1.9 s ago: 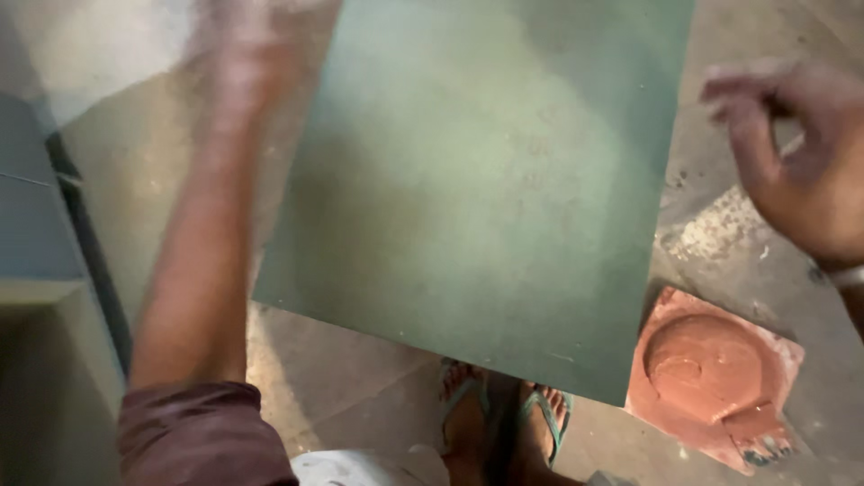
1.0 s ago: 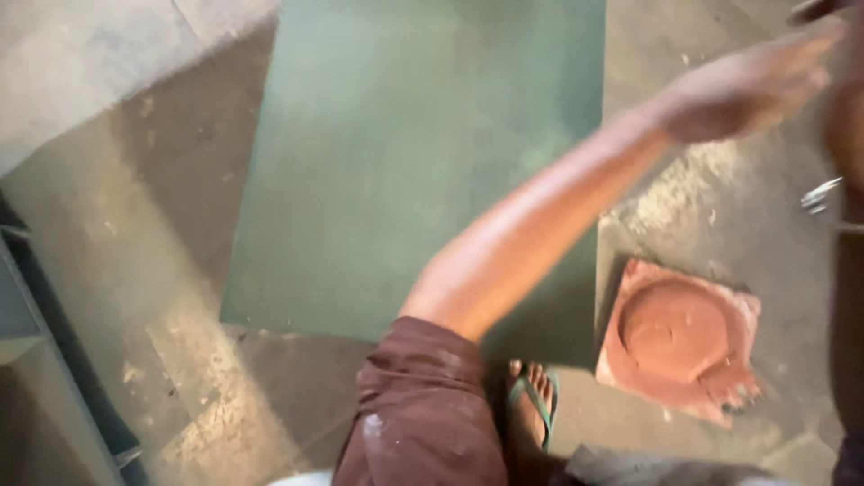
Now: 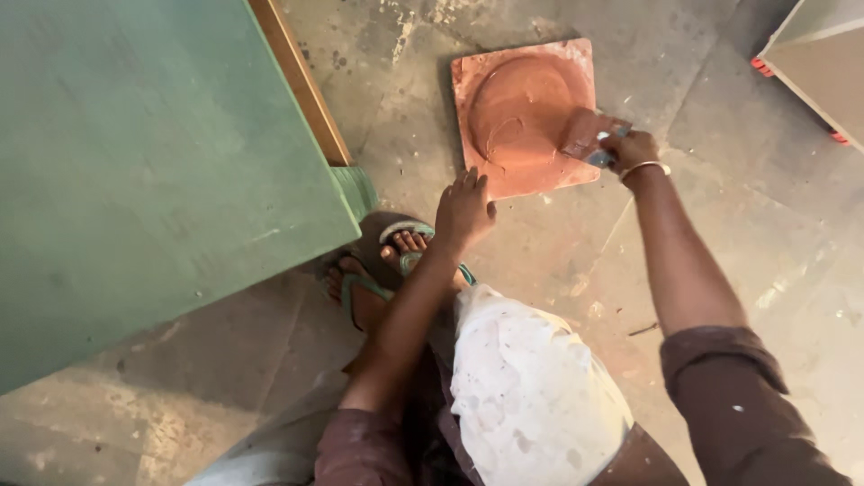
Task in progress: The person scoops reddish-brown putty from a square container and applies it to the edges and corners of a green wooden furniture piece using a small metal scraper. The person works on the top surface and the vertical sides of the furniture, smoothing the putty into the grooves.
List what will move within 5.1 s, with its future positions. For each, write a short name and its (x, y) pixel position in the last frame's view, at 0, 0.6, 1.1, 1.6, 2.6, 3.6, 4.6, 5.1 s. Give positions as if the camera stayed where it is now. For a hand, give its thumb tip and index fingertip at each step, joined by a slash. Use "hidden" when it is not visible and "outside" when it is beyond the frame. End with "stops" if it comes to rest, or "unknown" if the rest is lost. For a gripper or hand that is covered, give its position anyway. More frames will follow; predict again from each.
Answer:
small metal scraper: (594, 138) (522, 155) (514, 175) (495, 147) (491, 156) (506, 160) (515, 147) (512, 166)
left hand: (490, 207)/(481, 182) (464, 204)/(461, 175) (463, 207)/(459, 174) (466, 206)/(459, 179) (461, 206)/(452, 183) (463, 203)/(455, 187) (454, 196)/(446, 180) (464, 199)/(454, 180)
right hand: (599, 135)/(602, 134) (529, 164)/(531, 161) (529, 202)/(526, 196) (518, 174)/(502, 163) (503, 177)/(494, 172) (515, 190)/(505, 186) (524, 172)/(511, 155) (508, 189)/(498, 184)

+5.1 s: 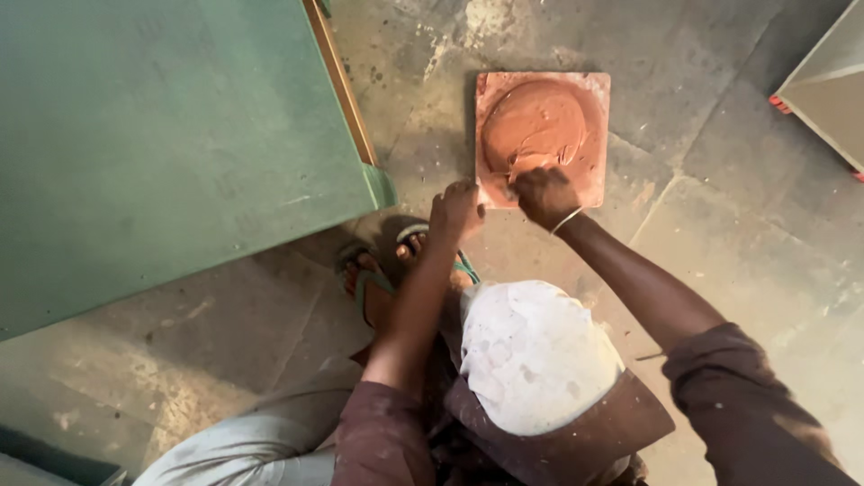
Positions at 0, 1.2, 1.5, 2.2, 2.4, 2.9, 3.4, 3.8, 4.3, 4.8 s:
green wooden cabinet: (162, 135) (162, 135) (162, 135) (162, 135) (162, 135) (162, 135) (162, 135) (162, 135) (162, 135) (31, 33)
small metal scraper: (527, 177) outside (192, 7) outside (260, 133) (294, 90) (248, 62) (160, 27) (256, 73) outside
left hand: (482, 208)/(474, 189) (415, 171)/(431, 167) (87, 69)/(70, 41) (29, 20)/outside (5, 11)/outside outside (11, 2)/outside outside outside outside
right hand: (526, 201)/(516, 195) outside outside/(160, 27) outside (289, 145)/(245, 123) (331, 76)/(247, 77) (268, 61)/(236, 57) (192, 42)/(154, 22) (262, 70)/outside outside

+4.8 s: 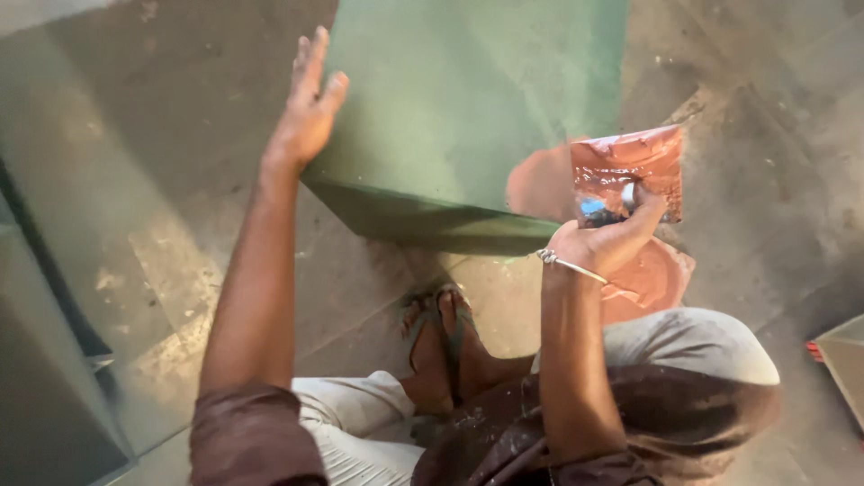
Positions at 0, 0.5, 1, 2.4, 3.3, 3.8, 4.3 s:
green wooden cabinet: (466, 108) (537, 73) (562, 58) (533, 76) stops
small metal scraper: (626, 177) (761, 48) (732, 90) (611, 223) (580, 206) (600, 177) (646, 160)
left hand: (347, 84)/(323, 35) (499, 162)/(483, 110) (583, 206)/(589, 121) (605, 81)/(600, 53) (595, 66)/(593, 54) (598, 67)/(593, 55) unknown
right hand: (654, 191)/(643, 186) (832, 34)/(796, 37) (753, 114)/(734, 79) (634, 233)/(605, 199) (604, 219)/(570, 185) (601, 190)/(594, 176) (647, 175)/(626, 149)

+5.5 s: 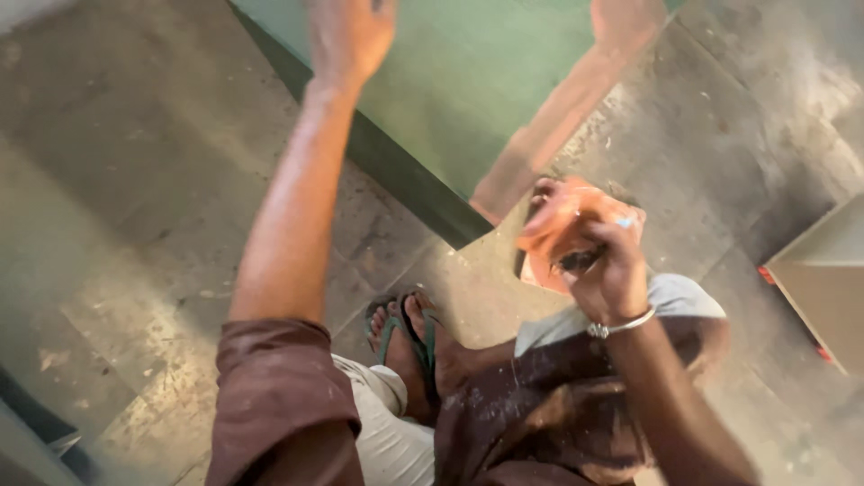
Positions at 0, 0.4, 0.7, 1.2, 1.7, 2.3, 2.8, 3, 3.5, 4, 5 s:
green wooden cabinet: (459, 81) (476, 59) (454, 62) (412, 64) (424, 70) stops
small metal scraper: (574, 227) (588, 187) (610, 170) outside (641, 21) (660, 47) (640, 49) (620, 73) (628, 51) (570, 106) (532, 130)
right hand: (585, 227)/(562, 180) (609, 212)/(613, 189) (646, 173)/(636, 168) outside (667, 46)/(646, 18) (670, 59)/(656, 38) (647, 83)/(631, 59) (631, 109)/(622, 73) (630, 73)/(604, 67) (593, 126)/(549, 102) (542, 148)/(507, 125)

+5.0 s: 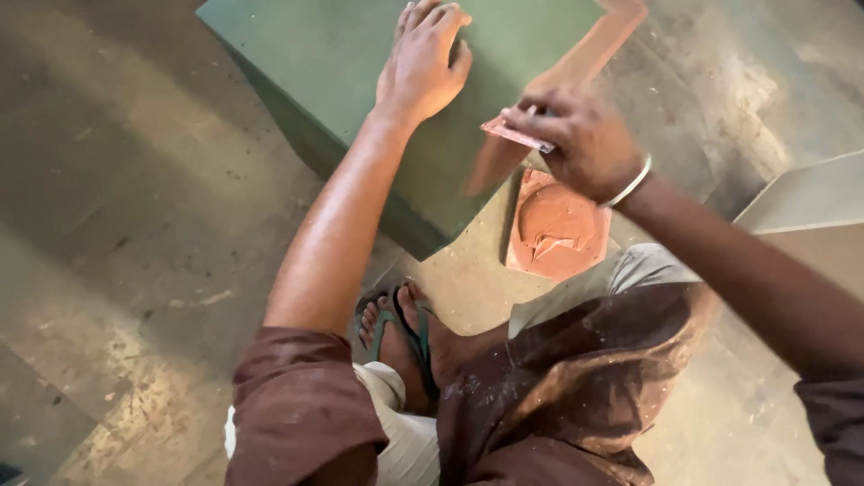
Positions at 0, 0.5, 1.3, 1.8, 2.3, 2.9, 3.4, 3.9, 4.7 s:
green wooden cabinet: (412, 81) (412, 81) (412, 81) (412, 81) (412, 81) (412, 81) (412, 81) (418, 63) (427, 37)
small metal scraper: (517, 134) (533, 98) (466, 230) (479, 130) (543, 85) (572, 55) (446, 265) (539, 191) outside
left hand: (460, 43)/(462, 21) (459, 45)/(461, 23) (445, 41)/(447, 20) (443, 32)/(440, 18) (444, 31)/(444, 15) (448, 39)/(453, 20) (418, 26)/(422, 4) unknown
right hand: (527, 152)/(493, 129) (534, 110)/(519, 96) (500, 220)/(468, 199) (489, 147)/(475, 135) (563, 98)/(521, 75) (564, 62)/(577, 58) (478, 280)/(451, 261) (563, 195)/(562, 169) outside

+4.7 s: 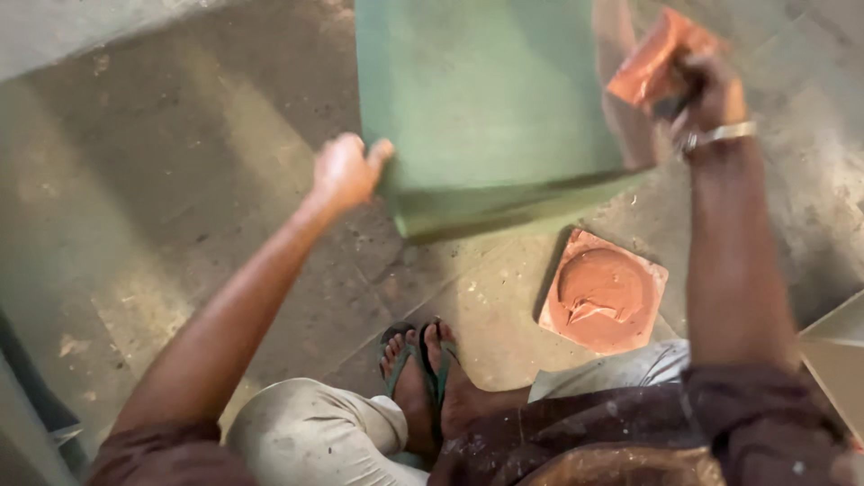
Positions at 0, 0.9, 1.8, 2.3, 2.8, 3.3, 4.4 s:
green wooden cabinet: (499, 94) (484, 119) stops
small metal scraper: (664, 65) (604, 189) (617, 147) (642, 131) (587, 163) (604, 136) (575, 133)
left hand: (390, 145)/(367, 163) (543, 117)/(539, 84) (544, 103)/(540, 83) (541, 101)/(537, 84) (534, 94)/(532, 82) (525, 92)/(526, 81) (511, 74)/(519, 75)
right hand: (695, 50)/(672, 33) (626, 198)/(614, 176) (630, 163)/(596, 137) (638, 136)/(629, 128) (595, 180)/(562, 152) (605, 149)/(593, 136) (578, 142)/(576, 134)

